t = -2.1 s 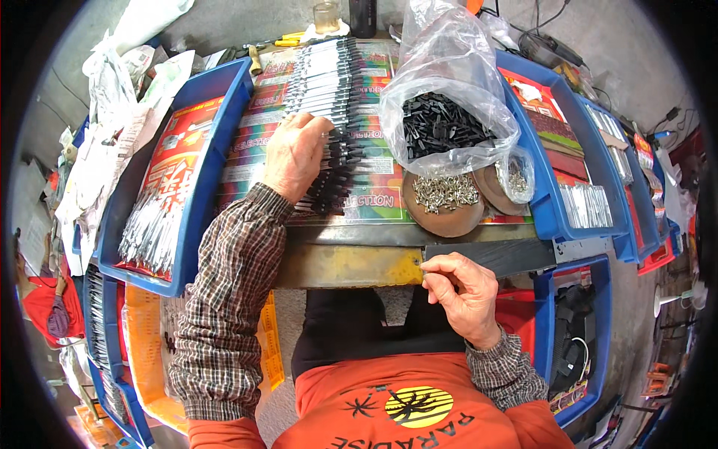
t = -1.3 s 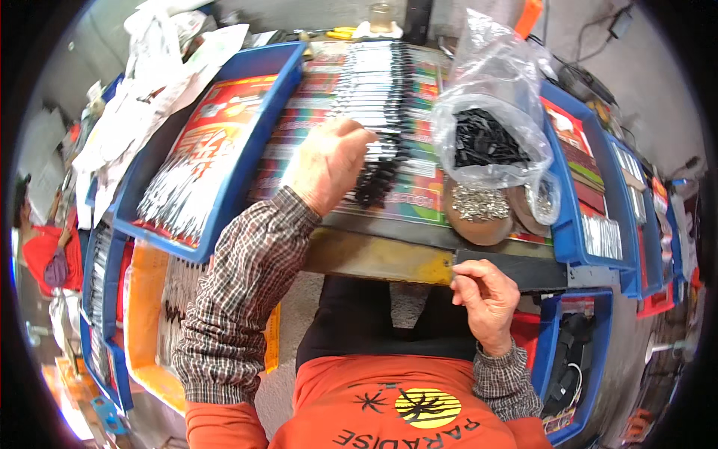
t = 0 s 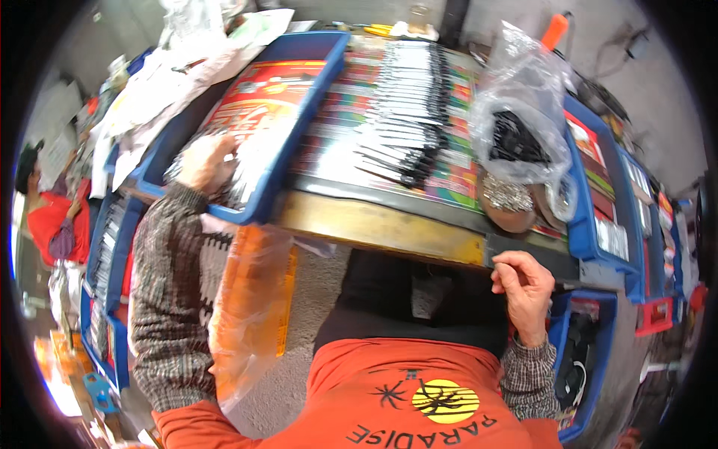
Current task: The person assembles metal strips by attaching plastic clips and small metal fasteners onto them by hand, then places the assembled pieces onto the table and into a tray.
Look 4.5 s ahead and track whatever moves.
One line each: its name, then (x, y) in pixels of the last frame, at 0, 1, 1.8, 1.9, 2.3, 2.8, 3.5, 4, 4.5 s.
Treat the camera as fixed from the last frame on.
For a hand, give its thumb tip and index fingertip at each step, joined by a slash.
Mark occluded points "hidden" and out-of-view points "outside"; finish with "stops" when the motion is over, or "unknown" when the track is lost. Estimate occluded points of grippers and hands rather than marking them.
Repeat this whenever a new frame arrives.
narrow silver metal strip: hidden hidden (287, 169) (303, 179) (358, 218) (451, 290) (465, 290) stops
flat silver metal strip: hidden hidden hidden (615, 233) (628, 219) (534, 280) (472, 292) stops
left hand: (228, 160)/(230, 150) (192, 143)/(195, 140) (277, 182)/(286, 168) (292, 190)/(301, 177) (354, 225)/(365, 213) (456, 286)/(457, 273) (469, 299)/(463, 295) stops
right hand: (499, 265)/(496, 261) (625, 232)/(623, 227) (614, 234)/(615, 222) (615, 237)/(617, 232) (626, 227)/(628, 228) (522, 287)/(534, 283) (456, 310)/(467, 269) (453, 310)/(463, 270) (454, 310)/(461, 270)

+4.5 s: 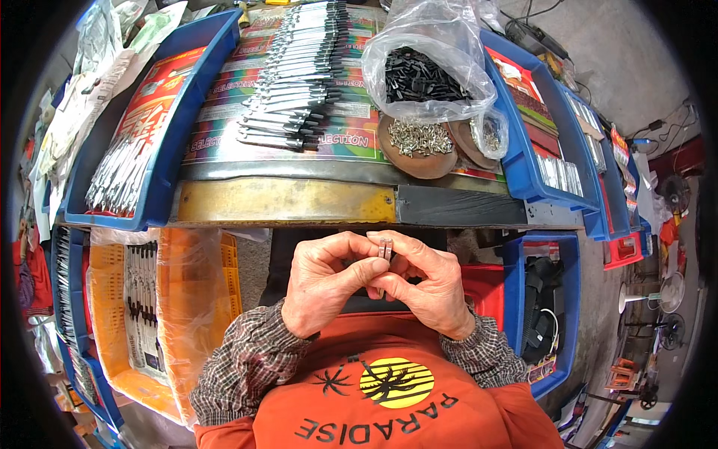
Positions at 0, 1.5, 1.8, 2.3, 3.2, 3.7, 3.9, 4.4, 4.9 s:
narrow silver metal strip: (381, 255) (373, 237) (358, 231) (356, 231) (378, 261) (381, 268) (379, 273) (374, 281) hidden
flat silver metal strip: (388, 254) (378, 240) (362, 233) (360, 234) (383, 262) (386, 269) (382, 273) hidden hidden
black plastic clip: hidden hidden hidden hidden (404, 247) (398, 258) (393, 263) (386, 273) (386, 284)
left hand: (383, 263)/(382, 258) (367, 244)/(368, 234) (353, 242)/(354, 230) (349, 241)/(351, 229) (370, 270)/(374, 256) (370, 274)/(376, 262) (368, 278)/(375, 265) (367, 286)/(372, 273) (366, 296)/(370, 284)
right hand: (375, 279)/(372, 232) (429, 164)/(429, 158) (445, 91)/(445, 85) (446, 90)/(448, 80) (408, 250)/(402, 233) (403, 256)/(394, 245) (396, 263)/(390, 252) (386, 280)/(383, 263) (383, 293)/(381, 274)

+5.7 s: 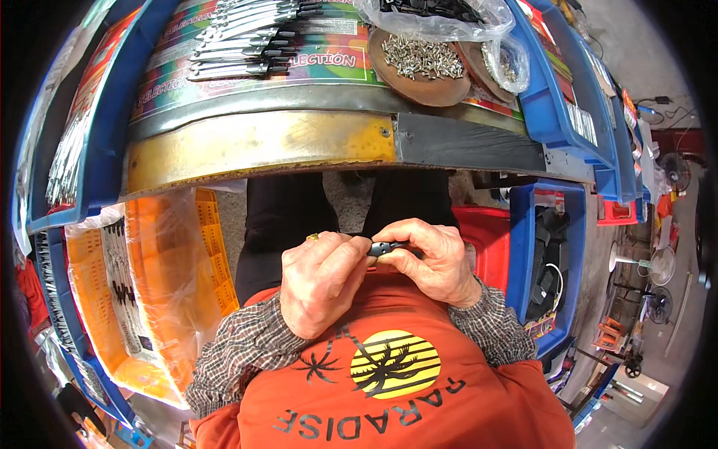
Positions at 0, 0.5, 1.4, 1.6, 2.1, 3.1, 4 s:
black plastic clip: (385, 247) (387, 247) (370, 202) (354, 194) (354, 195) (368, 218) (367, 224)
left hand: (363, 260)/(367, 247) (363, 256)/(368, 244) (346, 213)/(349, 201) (334, 205)/(336, 194) (330, 213)/(329, 197) (352, 232)/(357, 216) (348, 233)/(356, 215)
right hand: (380, 257)/(378, 238) (381, 256)/(380, 237) (444, 125)/(450, 103) (424, 113)/(443, 77) (416, 116)/(435, 85) (380, 213)/(385, 202) (374, 234)/(377, 210)

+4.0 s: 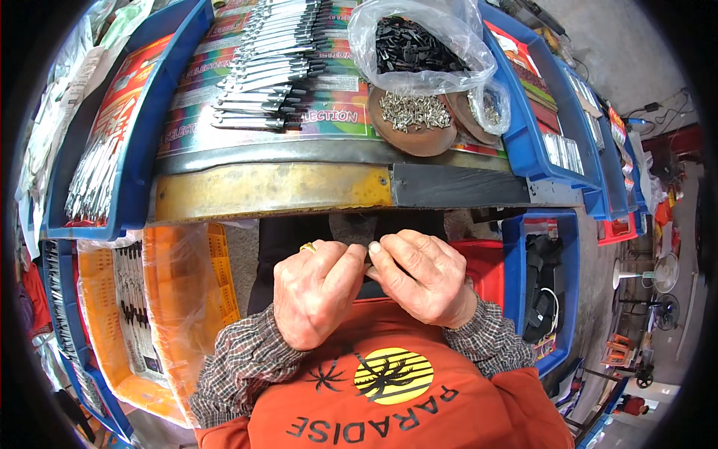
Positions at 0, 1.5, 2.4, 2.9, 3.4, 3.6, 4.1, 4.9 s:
black plastic clip: (368, 258) (364, 233) (366, 245) (360, 240) (345, 185) (299, 104) outside outside
small metal rivet: hidden (414, 154) (372, 242) hidden hidden hidden hidden hidden
left hand: (352, 267)/(359, 251) (342, 248)/(344, 234) (356, 260)/(355, 246) (347, 253)/(351, 237) (320, 199)/(321, 185) (287, 115)/(284, 100) (276, 6)/outside outside
right hand: (375, 267)/(376, 246) (419, 159)/(422, 149) (375, 249)/(383, 238) (378, 253)/(371, 235) (393, 212)/(392, 191) (400, 195)/(404, 176) (397, 217)/(397, 196) (400, 258)/(393, 222)

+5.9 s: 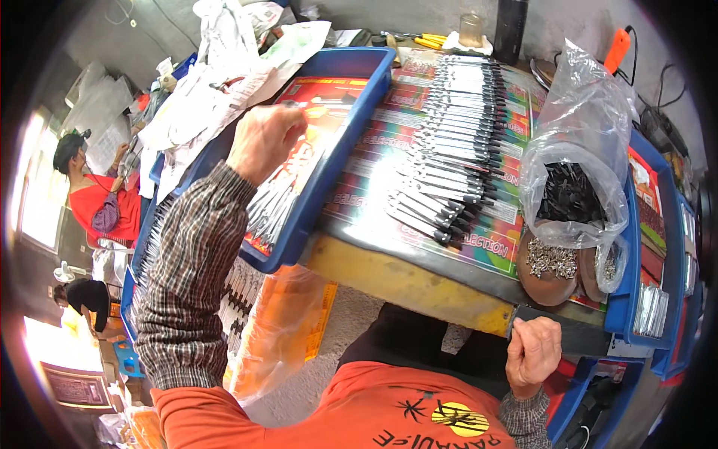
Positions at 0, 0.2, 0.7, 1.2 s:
left hand: (295, 129)/(295, 129) (272, 168)/(271, 168) (294, 183)/(283, 179) (286, 175)/(282, 174)
right hand: (512, 329)/(518, 320) (516, 325)/(520, 318) (518, 323)/(522, 317) (539, 338)/(543, 332)

